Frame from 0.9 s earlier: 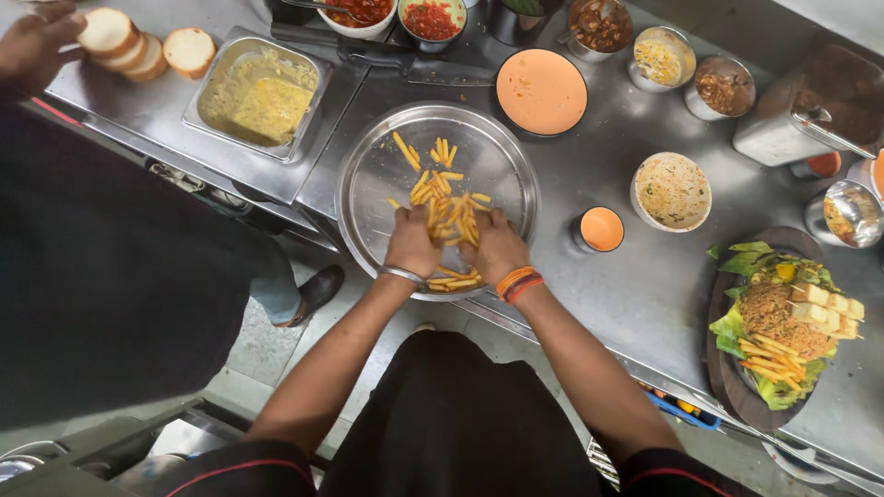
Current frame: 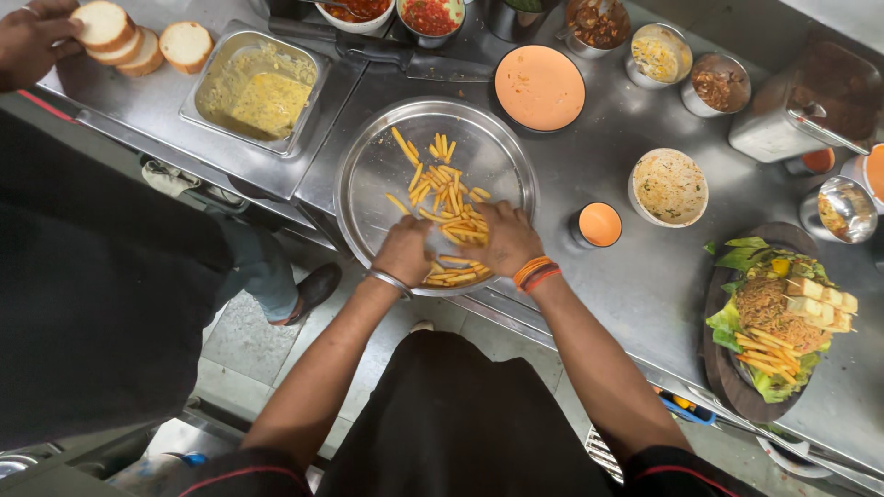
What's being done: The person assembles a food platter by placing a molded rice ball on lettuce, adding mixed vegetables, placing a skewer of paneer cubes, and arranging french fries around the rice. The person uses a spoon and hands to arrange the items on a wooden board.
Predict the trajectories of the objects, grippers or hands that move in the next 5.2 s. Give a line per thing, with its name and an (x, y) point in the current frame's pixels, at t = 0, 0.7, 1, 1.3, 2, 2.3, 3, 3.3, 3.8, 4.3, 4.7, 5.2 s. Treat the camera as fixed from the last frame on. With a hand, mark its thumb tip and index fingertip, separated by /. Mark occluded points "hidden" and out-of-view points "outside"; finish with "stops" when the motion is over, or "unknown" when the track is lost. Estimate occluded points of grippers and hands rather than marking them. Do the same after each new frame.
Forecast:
handful of french fries: (461, 228) (473, 229) (472, 225) (484, 231) (484, 206) (481, 212) (572, 259) (818, 361) (793, 367) (799, 371) (821, 377) (822, 381)
left hand: (430, 254)/(432, 223) (423, 235)/(424, 224) (453, 222)/(449, 208) (467, 215)/(469, 207) (460, 225)/(455, 219) (446, 224)/(455, 215) (569, 238)/(570, 227) (679, 321)/(682, 312) (769, 364)/(775, 345) (755, 365)/(760, 347) (765, 372)/(785, 358) (762, 376)/(785, 363)
right hand: (459, 254)/(478, 207) (473, 217)/(473, 212) (482, 192)/(468, 197) (473, 191)/(466, 194) (481, 182)/(473, 185) (492, 187)/(485, 192) (582, 239)/(571, 231) (780, 360)/(792, 343) (778, 370)/(792, 342) (786, 382)/(816, 359) (813, 395)/(839, 374) (827, 395)/(837, 379)

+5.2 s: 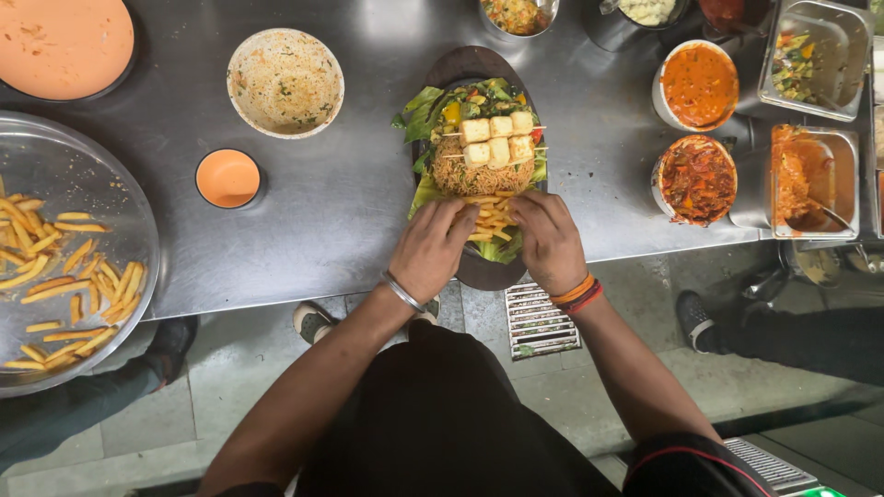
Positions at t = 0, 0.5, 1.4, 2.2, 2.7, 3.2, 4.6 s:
handful of french fries: (492, 217) (491, 218) (495, 222) (507, 227) stops
small cup of orange sauce: (228, 178) (228, 178) (228, 178) (228, 178) (228, 178) (228, 178) (521, 273)
left hand: (463, 232)/(473, 208) (465, 237)/(478, 214) (469, 244)/(481, 221) (465, 244)/(482, 224) (374, 269)/(368, 251) (358, 299)/(348, 284) (529, 303)/(537, 229)
right hand: (518, 218)/(513, 201) (522, 226)/(510, 209) (528, 232)/(513, 211) (557, 224)/(558, 205) (554, 256)/(552, 246) (544, 219)/(542, 209) (562, 390)/(571, 379)

